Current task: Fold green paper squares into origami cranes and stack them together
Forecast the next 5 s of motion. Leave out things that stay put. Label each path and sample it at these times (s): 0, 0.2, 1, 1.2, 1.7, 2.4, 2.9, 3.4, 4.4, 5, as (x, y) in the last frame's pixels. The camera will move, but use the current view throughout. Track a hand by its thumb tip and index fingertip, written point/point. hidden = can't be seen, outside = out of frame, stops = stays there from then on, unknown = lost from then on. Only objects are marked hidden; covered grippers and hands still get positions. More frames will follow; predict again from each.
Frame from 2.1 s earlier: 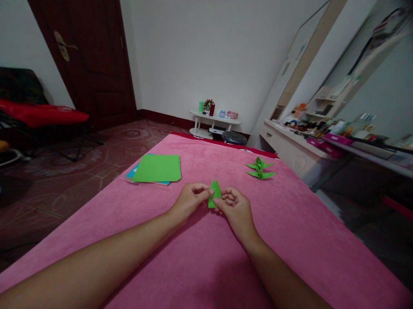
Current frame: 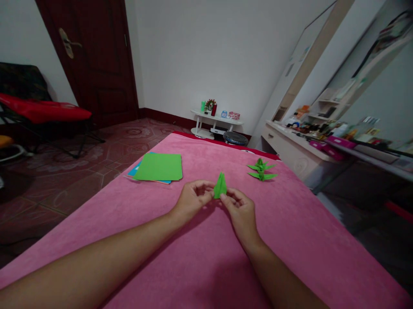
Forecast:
green origami paper crane: (220, 187) (221, 188) (224, 195) (224, 194) (222, 191) (223, 193) (222, 190) (219, 192) stops
left hand: (219, 194)/(217, 188) (218, 195)/(218, 191) (211, 199)/(223, 196) (212, 198)/(222, 196) (218, 198)/(218, 195) (220, 197)/(215, 188) (220, 198)/(218, 199) (220, 195)/(214, 192) (221, 201)/(217, 202) (216, 191)/(220, 197)
right hand: (222, 195)/(220, 191) (223, 197)/(221, 194) (229, 200)/(226, 202) (227, 200)/(225, 202) (224, 197)/(225, 190) (223, 196)/(224, 194) (222, 197)/(225, 197) (222, 197)/(227, 193) (227, 196)/(230, 194) (226, 200)/(222, 200)

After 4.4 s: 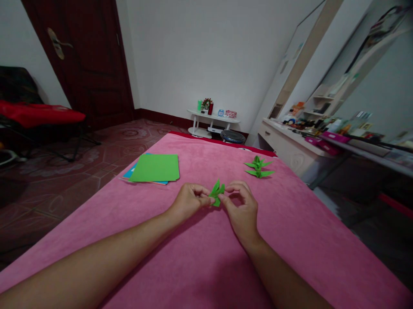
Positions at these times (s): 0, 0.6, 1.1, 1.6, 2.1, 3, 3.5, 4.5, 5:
left hand: (218, 200)/(214, 201) (213, 190)/(217, 196) (215, 196)/(214, 194) (218, 198)/(214, 192) (218, 195)/(212, 193) (217, 195)/(221, 197) (220, 200)/(217, 198) (215, 197)/(215, 193) (216, 197)/(214, 195)
right hand: (224, 195)/(226, 193) (223, 199)/(219, 199) (223, 201)/(214, 202) (216, 197)/(219, 195) (220, 194)/(221, 200) (222, 193)/(225, 200) (219, 196)/(221, 182) (223, 198)/(215, 197) (218, 197)/(214, 194)

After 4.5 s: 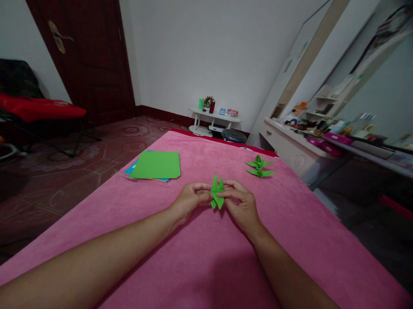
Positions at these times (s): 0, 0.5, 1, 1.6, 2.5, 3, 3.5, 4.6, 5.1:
green origami paper crane: (217, 194) (215, 194) (214, 193) (214, 189) (215, 190) (222, 186) (222, 188) (214, 187) (215, 187)
left hand: (217, 196)/(216, 191) (217, 195)/(215, 193) (210, 190)/(215, 191) (216, 192)/(214, 185) (218, 192)/(217, 190) (223, 195)/(224, 190) (219, 194)/(220, 187) (214, 188)/(216, 188) (215, 191)/(217, 189)
right hand: (225, 197)/(217, 196) (220, 195)/(215, 192) (222, 197)/(212, 191) (225, 192)/(225, 179) (219, 195)/(220, 193) (228, 190)/(228, 192) (226, 191)/(223, 189) (224, 191)/(219, 195) (221, 194)/(219, 197)

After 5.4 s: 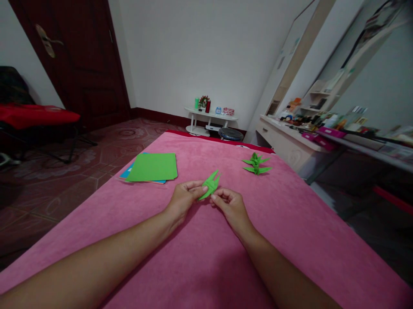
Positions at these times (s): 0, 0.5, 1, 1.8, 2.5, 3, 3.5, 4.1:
green origami paper crane: (210, 186) (212, 187) (214, 188) (218, 192) (220, 193) (221, 193) (223, 189) (215, 182)
left hand: (209, 188)/(210, 184) (212, 190)/(205, 182) (214, 192)/(210, 187) (214, 194)/(213, 192) (214, 193)/(212, 198) (215, 195)/(213, 198) (216, 195)/(215, 197) (210, 186)/(207, 198)
right hand: (213, 195)/(213, 200) (214, 194)/(214, 199) (215, 194)/(218, 197) (214, 194)/(214, 193) (217, 193)/(219, 188) (218, 192)/(220, 189) (222, 190)/(224, 192) (228, 185)/(219, 185)

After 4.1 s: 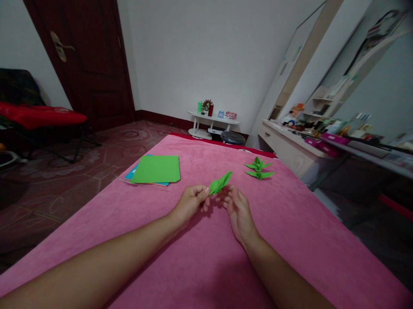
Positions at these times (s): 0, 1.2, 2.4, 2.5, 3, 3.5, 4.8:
green origami paper crane: (218, 185) (217, 199) (222, 198) (222, 197) (215, 207) (223, 196) (217, 193)
left hand: (213, 190)/(210, 202) (218, 196)/(213, 205) (218, 197)/(217, 200) (218, 197)/(215, 200) (211, 187)/(211, 193) (216, 193)/(218, 205) (211, 189)/(205, 194)
right hand: (231, 189)/(222, 189) (220, 196)/(220, 206) (222, 195)/(220, 195) (222, 194)/(220, 195) (218, 198)/(218, 195) (226, 192)/(225, 190) (228, 192)/(231, 199)

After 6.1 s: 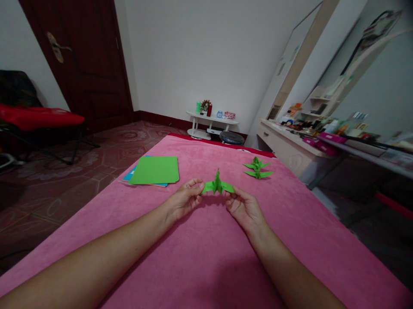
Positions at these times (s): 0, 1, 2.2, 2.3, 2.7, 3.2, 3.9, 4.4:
green origami paper crane: (217, 185) (218, 190) (220, 194) (221, 196) (218, 194) (219, 183) (228, 208) (219, 200)
left hand: (205, 187)/(201, 181) (213, 189)/(207, 185) (206, 180)/(212, 196) (209, 184)/(213, 201) (213, 201)/(216, 201) (205, 191)/(206, 186) (218, 202)/(225, 190) (222, 202)/(220, 196)
right hand: (232, 188)/(231, 187) (233, 188)/(234, 191) (233, 189)/(236, 192) (233, 190)/(237, 193) (229, 194)/(228, 194) (235, 189)/(235, 187) (237, 190)/(234, 192) (231, 183)/(228, 182)

